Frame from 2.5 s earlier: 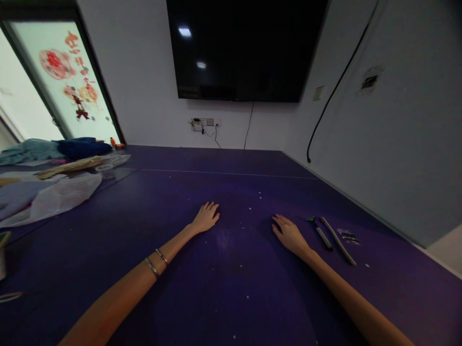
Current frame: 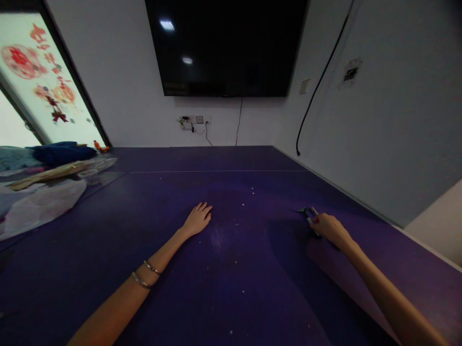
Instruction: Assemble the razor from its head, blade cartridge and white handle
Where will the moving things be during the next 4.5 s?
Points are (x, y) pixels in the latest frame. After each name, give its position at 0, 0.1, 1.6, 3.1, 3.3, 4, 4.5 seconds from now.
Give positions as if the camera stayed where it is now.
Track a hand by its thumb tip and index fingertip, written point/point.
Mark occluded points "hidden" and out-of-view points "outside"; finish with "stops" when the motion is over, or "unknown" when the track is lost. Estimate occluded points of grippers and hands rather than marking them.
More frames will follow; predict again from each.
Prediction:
black and silver razor: (311, 222) (312, 223) (239, 222) (228, 218) stops
long white brush handle: (315, 212) (315, 212) (315, 212) (323, 226) (318, 226) (242, 223) (240, 223)
left hand: (211, 214)/(212, 207) (211, 214)/(212, 207) (242, 213)/(236, 223) (233, 223)/(223, 229) (231, 223)/(225, 229) stops
right hand: (311, 225)/(312, 228) (312, 225)/(313, 229) (263, 220)/(261, 220) (324, 231)/(331, 238) (317, 228)/(324, 239) (242, 227)/(246, 232) (240, 224)/(245, 230)

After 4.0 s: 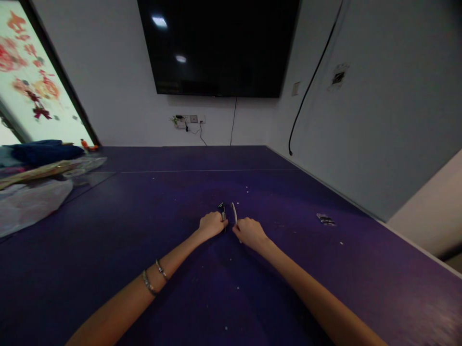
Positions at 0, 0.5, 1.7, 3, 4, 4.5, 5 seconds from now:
clear pack of blade cartridges: (326, 220) (326, 220) (326, 219) (244, 215) stops
left hand: (227, 221)/(222, 226) (227, 220)/(221, 226) (202, 205)/(203, 210) (203, 206)/(205, 211) (199, 205)/(202, 204) (196, 208)/(194, 201) (196, 208)/(193, 202)
right hand: (237, 225)/(240, 230) (234, 222)/(240, 228) (330, 222)/(318, 214) (249, 220)/(239, 207) (262, 210)/(258, 202) (272, 214)/(270, 207) (273, 214)/(270, 207)

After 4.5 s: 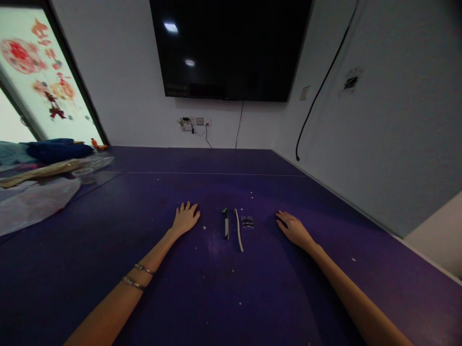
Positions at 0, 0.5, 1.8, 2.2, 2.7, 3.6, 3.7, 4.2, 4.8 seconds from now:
black and silver razor: (227, 224) (227, 224) (218, 211) (210, 211) (208, 214) (215, 203) (218, 204) (224, 210) (225, 212)
small dark blue razor cartridge: (224, 211) (224, 211) (219, 201) (215, 202) (214, 205) hidden hidden hidden hidden
left hand: (199, 212)/(197, 205) (199, 212)/(196, 205) (218, 202)/(221, 208) (212, 200)/(214, 209) (212, 202)/(211, 211) (216, 197)/(221, 202) (219, 198)/(224, 201) (227, 204)/(225, 208) (230, 209)/(226, 209)
right hand: (278, 222)/(275, 215) (278, 222)/(275, 215) (278, 222)/(275, 214) (278, 222)/(275, 215) (278, 222)/(275, 214) (278, 221)/(275, 214) (278, 222)/(275, 214) (281, 217)/(277, 210) (237, 232)/(241, 237)

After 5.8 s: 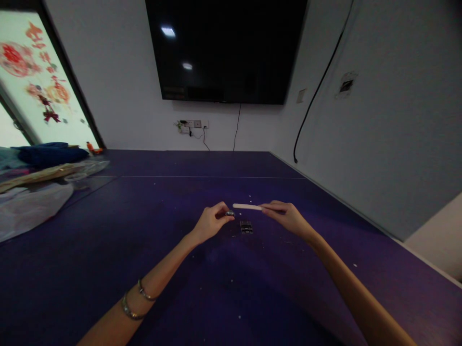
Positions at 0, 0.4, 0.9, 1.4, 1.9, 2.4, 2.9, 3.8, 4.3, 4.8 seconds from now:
black and silver razor: (227, 213) (226, 214) (228, 214) (229, 217) (224, 217) (229, 215) (228, 215) (224, 204) (230, 203) (231, 204)
long white brush handle: (257, 208) (255, 213) (257, 210) (255, 210) (252, 213) (256, 208) (258, 214) (259, 195) (247, 219) (243, 233)
left hand: (234, 217)/(230, 217) (234, 218)/(230, 218) (234, 218)/(231, 219) (235, 220)/(231, 220) (235, 220)/(231, 221) (235, 219)/(233, 219) (235, 219)/(233, 219) (228, 206)/(230, 210) stops
right hand: (264, 210)/(257, 207) (262, 214)/(255, 211) (263, 213)/(257, 211) (263, 213)/(256, 210) (260, 215)/(254, 211) (265, 210)/(259, 206) (265, 215)/(258, 212) (261, 205)/(258, 202) (249, 230)/(242, 233) (246, 242)/(240, 250)

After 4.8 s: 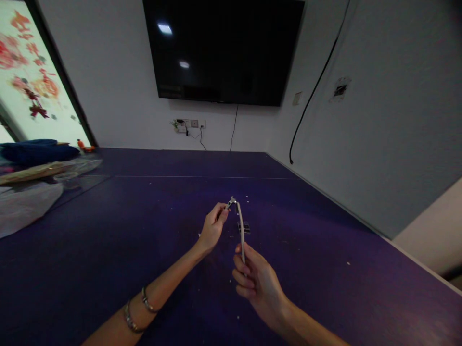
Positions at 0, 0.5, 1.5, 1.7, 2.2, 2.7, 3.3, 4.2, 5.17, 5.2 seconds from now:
black and silver razor: (229, 205) (226, 204) (232, 209) (233, 211) (224, 207) (229, 213) (233, 216) (237, 230) (234, 215) (235, 216)
long white brush handle: (242, 234) (243, 232) (244, 235) (247, 231) (250, 216) (257, 214) (256, 217) (258, 216) (267, 211) (266, 213)
left hand: (229, 209)/(231, 212) (226, 209)/(229, 212) (231, 214)/(234, 216) (234, 216)/(236, 218) (227, 212)/(229, 210) (230, 214)/(234, 217) (235, 217)/(239, 222) (240, 222)/(243, 228) (235, 216)/(238, 221) (235, 217)/(238, 222)
right hand: (244, 243)/(238, 251) (244, 240)/(239, 248) (243, 245)/(239, 254) (246, 242)/(242, 251) (254, 222)/(247, 240) (261, 209)/(270, 226) (261, 211)/(269, 226) (263, 211)/(270, 226) (271, 204)/(285, 221) (270, 205)/(283, 221)

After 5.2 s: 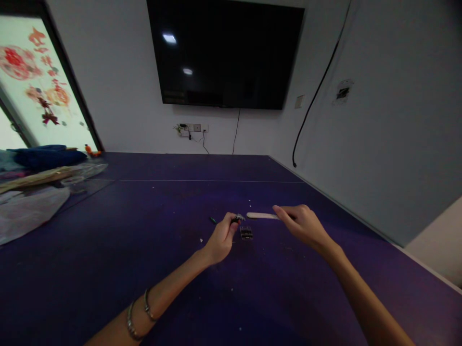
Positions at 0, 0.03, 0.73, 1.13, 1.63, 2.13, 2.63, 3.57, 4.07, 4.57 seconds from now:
black and silver razor: (236, 220) (236, 221) (233, 232) (234, 233) (236, 235) (235, 234) (234, 231) (234, 227) (232, 228) hidden
long white brush handle: (270, 216) (268, 218) (262, 228) (261, 226) (259, 227) (263, 225) (257, 224) (251, 252) (243, 254) (240, 264)
left hand: (237, 222)/(240, 227) (237, 223)/(240, 228) (237, 234)/(239, 237) (238, 235)/(241, 239) (240, 237)/(242, 240) (239, 236)/(241, 240) (239, 234)/(240, 239) (237, 232)/(238, 234) (236, 233)/(237, 234) unknown
right hand: (274, 209)/(288, 226) (272, 211)/(286, 227) (267, 217)/(285, 232) (268, 217)/(285, 232) (266, 218)/(283, 233) (269, 215)/(287, 229) (265, 219)/(275, 235) (253, 266)/(245, 279) (246, 272)/(239, 285) (245, 273)/(238, 287)

